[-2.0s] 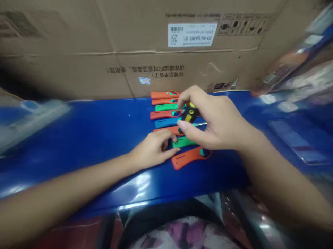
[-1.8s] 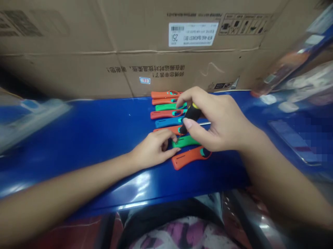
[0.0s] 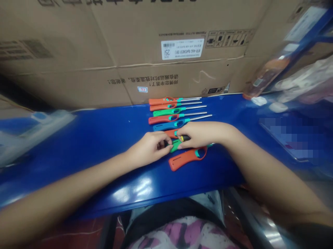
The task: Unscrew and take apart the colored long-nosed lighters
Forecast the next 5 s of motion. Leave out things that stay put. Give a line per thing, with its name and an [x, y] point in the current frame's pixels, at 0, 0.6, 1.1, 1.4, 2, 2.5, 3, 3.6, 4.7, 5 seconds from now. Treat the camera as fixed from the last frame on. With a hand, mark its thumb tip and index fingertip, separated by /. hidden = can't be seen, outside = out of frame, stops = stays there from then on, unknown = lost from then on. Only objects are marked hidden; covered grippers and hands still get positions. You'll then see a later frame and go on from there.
black and yellow screwdriver: [186, 138] [184, 140] [185, 140] [184, 141] [182, 119] [149, 100] [146, 111] [147, 111] [152, 109] [152, 112]
left hand: [171, 147]/[171, 147] [174, 143]/[168, 145] [128, 115]/[124, 119] [131, 118]/[127, 122] [149, 132]/[150, 127] [158, 144]/[161, 138] [158, 144]/[161, 137] [159, 144]/[158, 140] stops
right hand: [180, 148]/[188, 145] [180, 148]/[183, 146] [181, 148]/[186, 146] [181, 147]/[185, 147] [173, 122]/[179, 127] [132, 96]/[140, 101] [131, 109]/[136, 112] [134, 109]/[138, 113] [150, 111]/[149, 107] [146, 111]/[146, 107]

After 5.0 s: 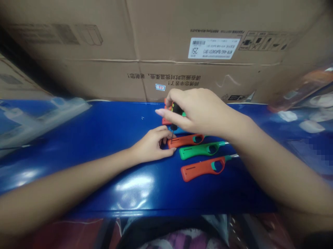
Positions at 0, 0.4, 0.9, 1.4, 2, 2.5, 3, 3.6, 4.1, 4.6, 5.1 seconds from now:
right hand: [169, 112]/[169, 108] [164, 120]/[171, 117] [171, 116]/[172, 110] [173, 121]/[169, 112] [172, 117]/[167, 105] [170, 117]/[169, 112] [167, 120]/[171, 113] [169, 118]/[170, 111] [168, 121]/[168, 112] [171, 117]/[167, 109] [170, 118]/[171, 111]

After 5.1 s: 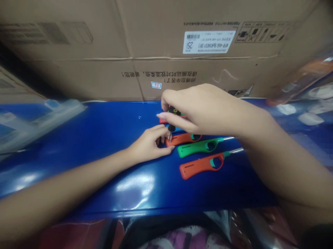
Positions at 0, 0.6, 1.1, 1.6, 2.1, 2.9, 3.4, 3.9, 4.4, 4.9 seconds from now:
right hand: [164, 116]/[166, 108] [166, 116]/[166, 109] [164, 117]/[170, 107] [166, 115]/[167, 106] [167, 113]/[163, 107] [167, 115]/[164, 108] [164, 116]/[160, 108] [170, 120]/[166, 112] [175, 123]/[161, 109] [171, 120]/[163, 110]

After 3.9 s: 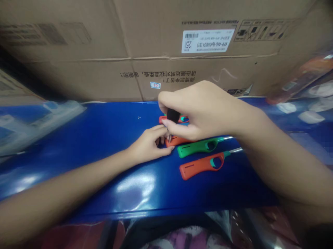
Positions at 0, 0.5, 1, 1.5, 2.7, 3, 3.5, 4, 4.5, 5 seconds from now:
black and yellow screwdriver: [173, 116] [171, 117] [172, 115] [180, 105] [183, 132] stops
left hand: [171, 147]/[168, 143] [171, 147]/[168, 143] [172, 147]/[168, 143] [172, 147]/[169, 143] [162, 122]/[158, 125] [137, 108]/[134, 114] [139, 112]/[136, 117] [139, 113]/[135, 118] [137, 113]/[136, 117] [138, 114]/[138, 118]
right hand: [169, 121]/[165, 112] [174, 123]/[160, 110] [171, 121]/[162, 111] [173, 115]/[179, 114] [186, 144]/[188, 139] stops

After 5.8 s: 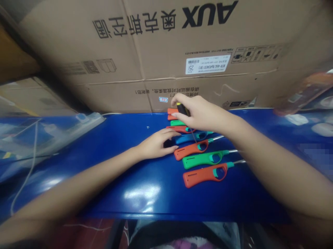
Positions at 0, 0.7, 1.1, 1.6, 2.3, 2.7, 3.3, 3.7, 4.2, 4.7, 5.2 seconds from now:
black and yellow screwdriver: [185, 113] [176, 112] [176, 113] [172, 118] [178, 119] [177, 117] [180, 116] [180, 117] [179, 116] [181, 115] [175, 116]
right hand: [176, 115]/[172, 107] [168, 111]/[168, 107] [167, 112]/[168, 109] [162, 121]/[163, 116] [172, 117]/[174, 112] [176, 118]/[171, 109] [179, 115]/[176, 111] [177, 116]/[176, 114] [173, 116]/[175, 111] [175, 114]/[178, 111] [173, 115]/[170, 107]

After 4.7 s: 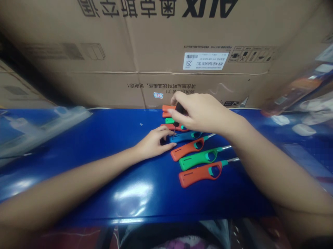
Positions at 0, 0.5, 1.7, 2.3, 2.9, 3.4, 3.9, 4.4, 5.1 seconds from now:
left hand: [175, 145]/[177, 135] [175, 144]/[176, 136] [175, 143]/[177, 136] [174, 143]/[173, 139] stops
right hand: [173, 111]/[175, 108] [170, 112]/[167, 104] [171, 114]/[173, 109] [169, 116]/[171, 110] [166, 121]/[171, 116] [171, 116]/[169, 108] [171, 118]/[169, 113] [171, 119]/[168, 113] [173, 120]/[168, 111]

